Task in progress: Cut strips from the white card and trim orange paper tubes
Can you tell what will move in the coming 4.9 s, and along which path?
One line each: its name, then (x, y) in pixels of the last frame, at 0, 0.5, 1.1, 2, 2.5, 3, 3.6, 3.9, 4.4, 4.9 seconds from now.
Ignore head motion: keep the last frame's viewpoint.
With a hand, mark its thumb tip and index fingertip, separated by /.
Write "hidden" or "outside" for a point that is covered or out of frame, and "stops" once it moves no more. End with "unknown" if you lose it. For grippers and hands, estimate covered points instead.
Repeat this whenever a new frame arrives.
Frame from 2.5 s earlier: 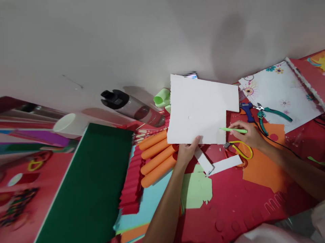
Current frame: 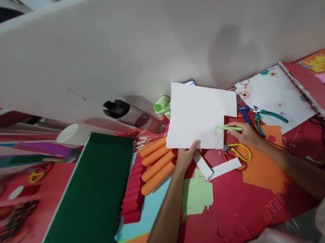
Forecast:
white card sheet: (198, 116) (198, 116) (198, 117) (197, 117) (197, 117) (197, 117) (197, 117) (198, 117) (202, 116) (200, 105)
light green pen: (230, 128) (228, 121) (230, 124) (229, 118) (229, 119) (229, 122) (229, 116) (229, 118) (250, 89) (248, 93)
left hand: (198, 140)/(197, 144) (199, 141)/(197, 145) (198, 141)/(196, 145) (198, 141)/(196, 146) (198, 141)/(196, 145) (199, 141)/(197, 145) (199, 141)/(196, 145) (198, 141)/(196, 145) (191, 142)/(191, 136) (187, 136)/(188, 134)
right hand: (228, 130)/(224, 128) (228, 123)/(224, 121) (228, 124)/(225, 124) (229, 119)/(224, 118) (228, 120)/(225, 120) (228, 121)/(224, 122) (229, 117)/(225, 117) (229, 117)/(225, 117) (239, 101)/(241, 93) (241, 104)/(252, 101)

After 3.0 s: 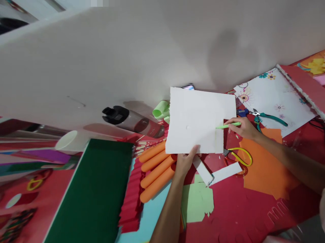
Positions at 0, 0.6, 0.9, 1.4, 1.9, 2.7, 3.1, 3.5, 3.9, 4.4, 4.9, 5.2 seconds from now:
white card sheet: (197, 121) (197, 121) (197, 121) (202, 120) (199, 109) (207, 117) stops
light green pen: (229, 126) (228, 120) (229, 121) (249, 92) (247, 96) (235, 131) stops
left hand: (199, 145)/(197, 149) (199, 145)/(196, 149) (198, 145)/(196, 149) (191, 146)/(191, 140) (187, 140)/(187, 138) (189, 138)/(190, 130) stops
right hand: (227, 124)/(224, 125) (228, 120)/(224, 120) (228, 120)/(225, 121) (239, 104)/(240, 96) (240, 107)/(251, 104) (229, 135)/(233, 133) (233, 135)/(236, 133) (232, 133)/(235, 132) (232, 132)/(235, 131) stops

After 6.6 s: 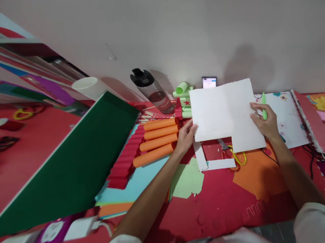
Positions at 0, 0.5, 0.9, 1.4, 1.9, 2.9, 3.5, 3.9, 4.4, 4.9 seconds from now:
white card sheet: (225, 113) (254, 111) (244, 122) (240, 121) stops
light green pen: (264, 107) (294, 103) (270, 109) (255, 124) (234, 134) (229, 138) (221, 138) (221, 139) (220, 142) (220, 137)
left hand: (197, 124)/(199, 119) (198, 126)/(201, 122) (197, 132)/(200, 131) (210, 133)/(206, 132) (216, 137)/(213, 135) (218, 140)/(213, 138) (213, 140)/(216, 141) (212, 139)/(215, 140) (211, 139)/(212, 142) (212, 135)/(214, 135)
right hand: (250, 114)/(253, 108) (277, 110)/(285, 105) (263, 117)/(264, 116) (253, 126)/(241, 122) (232, 137)/(226, 135) (226, 141)/(222, 139) (228, 142)/(221, 143) (230, 144)/(219, 145) (229, 146)/(216, 147) (231, 143)/(221, 142)

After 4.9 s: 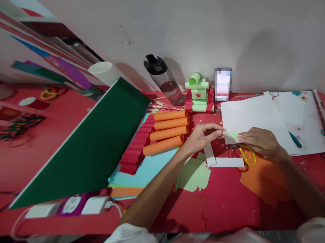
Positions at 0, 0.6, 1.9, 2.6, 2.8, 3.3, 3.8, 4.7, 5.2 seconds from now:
white card sheet: (251, 119) (251, 119) (251, 119) (256, 124) (258, 126) (225, 56) (216, 57) (205, 68) (175, 57)
light green pen: (233, 135) (230, 142) (254, 124) (263, 123) (277, 120) (256, 131) (241, 137) (239, 135) (241, 138)
scissors with red and yellow handles: (241, 151) (241, 151) (241, 151) (241, 151) (241, 151) (241, 151) (241, 151) (234, 143) (246, 127)
left hand: (224, 132)/(226, 133) (220, 143)/(224, 145) (210, 128)/(208, 131) unknown
right hand: (244, 142)/(234, 140) (241, 147)/(229, 146) (256, 128)/(249, 127) (265, 126)/(255, 127) (277, 124)/(267, 125) (261, 133)/(251, 137) (238, 156)/(232, 143) (240, 151)/(235, 142) (245, 137)/(243, 128)

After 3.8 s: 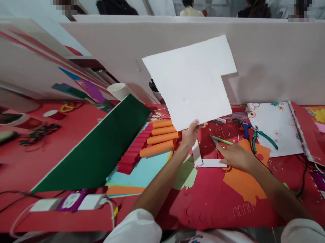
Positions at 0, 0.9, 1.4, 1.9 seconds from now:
white card sheet: (191, 81) (187, 87) (163, 82) (202, 92)
scissors with red and yellow handles: (219, 146) (217, 146) (223, 130) (243, 123)
left hand: (199, 119)/(197, 121) (198, 122)/(200, 126) (186, 118)/(189, 119) (202, 130)/(205, 136)
right hand: (222, 159)/(218, 147) (224, 154)/(221, 147) (224, 139)/(225, 132) (231, 125)/(232, 119)

